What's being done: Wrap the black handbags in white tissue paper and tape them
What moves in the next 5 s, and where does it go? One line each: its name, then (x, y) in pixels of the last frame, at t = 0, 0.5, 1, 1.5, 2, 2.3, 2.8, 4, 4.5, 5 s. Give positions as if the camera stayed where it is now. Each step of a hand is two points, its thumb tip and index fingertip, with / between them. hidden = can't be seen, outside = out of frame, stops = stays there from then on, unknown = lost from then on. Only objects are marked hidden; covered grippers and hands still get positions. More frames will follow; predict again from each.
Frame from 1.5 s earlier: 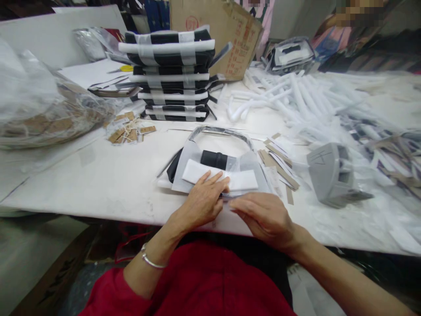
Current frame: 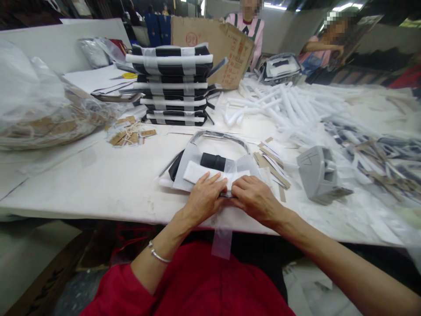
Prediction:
white tissue paper strip: (223, 232) (223, 232) (223, 231) (233, 201) (232, 177) (232, 177) (232, 176) stops
piece of clear tape: hidden hidden hidden hidden hidden hidden hidden hidden (358, 178) (342, 207)
left hand: (224, 196)/(229, 185) (224, 195)/(229, 192) (223, 195)/(228, 192) (223, 192)/(228, 189) (228, 186)/(228, 186) (227, 184)/(229, 180) (228, 186)/(233, 182) (231, 193)/(237, 185) stops
right hand: (230, 196)/(235, 197) (234, 227)/(227, 223) (229, 225)/(218, 226) (240, 201)/(224, 198) (228, 176)/(230, 181) (229, 173)/(234, 177) (228, 172)/(232, 175) (362, 179)/(358, 189) (361, 178)/(358, 184) (339, 205)/(347, 211)

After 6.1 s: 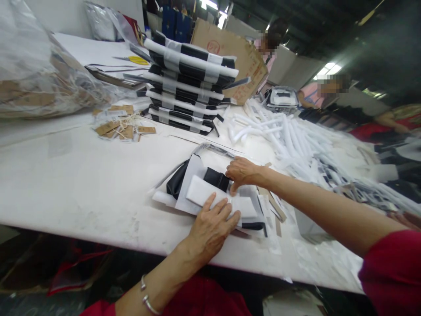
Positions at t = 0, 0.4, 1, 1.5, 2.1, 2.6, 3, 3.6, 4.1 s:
black handbag covered with tissue and white foam: (214, 191) (214, 191) (214, 191) (219, 191) (223, 193) (225, 196) (227, 194) (227, 193) (220, 192)
white tissue paper strip: (235, 200) (235, 200) (235, 200) (235, 200) (246, 194) (247, 196) (248, 196) (251, 198) (239, 193)
left hand: (233, 222)/(241, 213) (236, 224)/(241, 215) (234, 224)/(239, 215) (176, 175)/(175, 166) (179, 201)/(178, 193) (194, 225)/(202, 211) (184, 219)/(194, 215) (209, 215)/(209, 204) (206, 215)/(207, 198)
right hand: (230, 192)/(237, 182) (234, 186)/(234, 165) (235, 209)/(230, 192) (207, 220)/(209, 199) (202, 221)/(194, 204) (203, 219)/(197, 205) (205, 229)/(200, 208) (214, 228)/(208, 210) (243, 189)/(239, 184)

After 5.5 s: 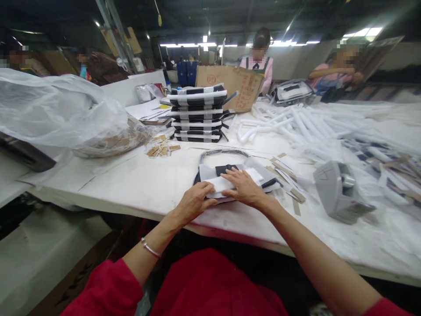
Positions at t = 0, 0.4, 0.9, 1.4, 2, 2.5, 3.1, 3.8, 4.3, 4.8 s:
white tissue paper strip: (254, 176) (253, 175) (251, 174) (251, 179) (252, 182) (253, 183) (255, 183) (255, 181) (254, 183) (263, 181)
left hand: (215, 200)/(216, 192) (210, 190)/(211, 192) (206, 196)/(205, 195) (211, 202)/(219, 193) (208, 198)/(217, 191) (207, 204)/(218, 195) (209, 200)/(217, 192) (207, 197)/(217, 188) (212, 193)/(218, 186) (215, 191)/(225, 178)
right hand: (224, 191)/(222, 174) (224, 188)/(224, 174) (221, 192)/(220, 181) (220, 196)/(216, 185) (220, 209)/(217, 186) (223, 198)/(217, 188) (221, 198)/(217, 187) (215, 197)/(217, 184) (212, 197)/(217, 183) (226, 186)/(224, 178)

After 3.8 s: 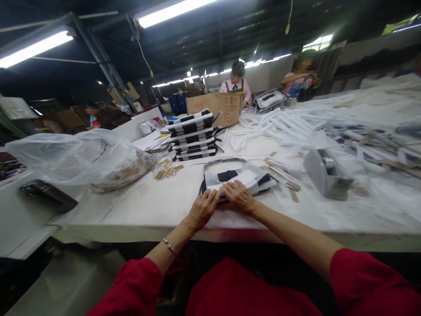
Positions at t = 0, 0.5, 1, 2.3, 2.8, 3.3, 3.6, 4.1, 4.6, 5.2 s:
black handbag covered with tissue and white foam: (233, 182) (233, 183) (237, 179) hidden (217, 171) (213, 167) (210, 167) (218, 170) (236, 185) (236, 185)
white tissue paper strip: (249, 179) (248, 181) (254, 177) hidden (226, 160) (218, 159) (211, 159) (217, 165) (247, 181) (247, 180)
white tissue paper strip: hidden hidden hidden hidden (319, 180) (239, 236) (221, 212) stops
left hand: (213, 203)/(220, 193) (216, 198)/(220, 191) (218, 195)/(224, 182) unknown
right hand: (220, 203)/(220, 190) (218, 202)/(220, 190) (227, 190)/(224, 184) (320, 205)/(323, 204) (307, 173)/(311, 178) (227, 233)/(229, 232) (245, 193)/(250, 184) (230, 177)/(229, 172) unknown

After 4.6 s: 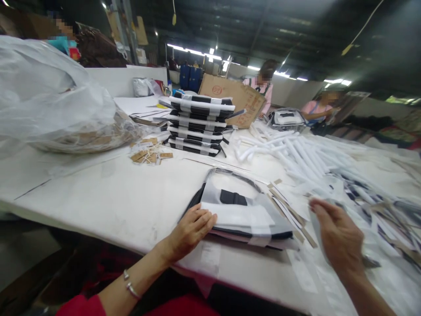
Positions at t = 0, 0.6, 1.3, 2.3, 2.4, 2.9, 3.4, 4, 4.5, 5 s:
white tissue paper strip: (209, 262) (209, 262) (218, 179) (215, 194) (212, 208) (216, 214) (215, 205) (221, 171) (214, 204) (216, 288)
left hand: (209, 226)/(219, 218) (207, 230)/(218, 221) (210, 225)/(219, 218) (213, 232)/(222, 225) (213, 232)/(221, 225) (211, 233)/(218, 229) (211, 231)/(217, 230) (211, 231)/(215, 230) (212, 232)/(215, 230) (212, 236)/(219, 224)

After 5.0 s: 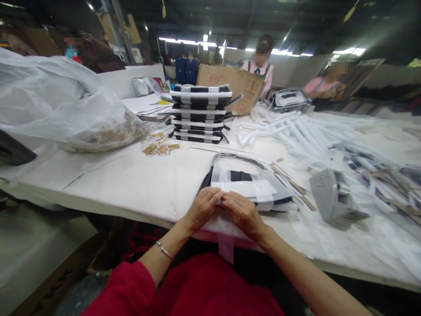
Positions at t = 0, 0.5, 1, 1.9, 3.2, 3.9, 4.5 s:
white tissue paper strip: (226, 237) (226, 237) (226, 237) (226, 237) (219, 228) (223, 190) (227, 186)
left hand: (220, 203)/(224, 193) (214, 204)/(224, 198) (214, 202)/(221, 190) (217, 204)/(224, 197) (221, 202)/(226, 204) (227, 201)/(223, 203) (222, 188)/(222, 193)
right hand: (227, 205)/(218, 206) (228, 204)/(220, 197) (228, 204)/(223, 207) (225, 203)/(221, 204) (230, 228)/(216, 229) (223, 188)/(223, 191) (226, 183)/(230, 188)

